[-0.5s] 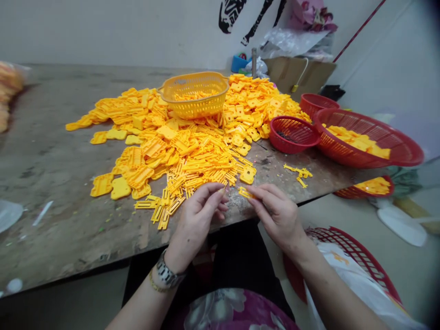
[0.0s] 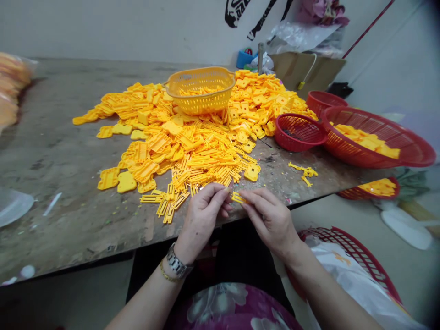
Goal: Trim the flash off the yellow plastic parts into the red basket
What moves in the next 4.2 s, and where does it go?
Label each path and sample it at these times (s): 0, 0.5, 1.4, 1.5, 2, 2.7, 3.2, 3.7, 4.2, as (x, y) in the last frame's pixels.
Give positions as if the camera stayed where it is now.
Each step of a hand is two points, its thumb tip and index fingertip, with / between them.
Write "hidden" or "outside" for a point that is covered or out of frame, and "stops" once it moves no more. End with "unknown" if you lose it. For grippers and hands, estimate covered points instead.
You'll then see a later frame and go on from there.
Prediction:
small yellow slotted plastic strip: (237, 197) (233, 199) (231, 200) (230, 200) (226, 201) (220, 200) (214, 205) stops
yellow ridged plastic plate: (145, 171) (145, 171) (143, 173) (142, 173) (141, 174) (170, 189) (203, 208) (202, 203) (202, 198)
left hand: (230, 190)/(233, 197) (225, 191)/(230, 189) (150, 178)/(139, 176) (149, 178)/(139, 175) (144, 181)/(142, 178) (163, 202)/(166, 201) (197, 214)/(204, 210) (203, 207)/(208, 203) (201, 200)/(197, 181)
right hand: (247, 206)/(239, 194) (242, 209)/(233, 195) (237, 210)/(230, 197) (236, 209)/(230, 196) (232, 210)/(225, 198) (226, 208)/(218, 196) (219, 215)/(209, 201) (223, 215)/(214, 201) (221, 217)/(213, 203)

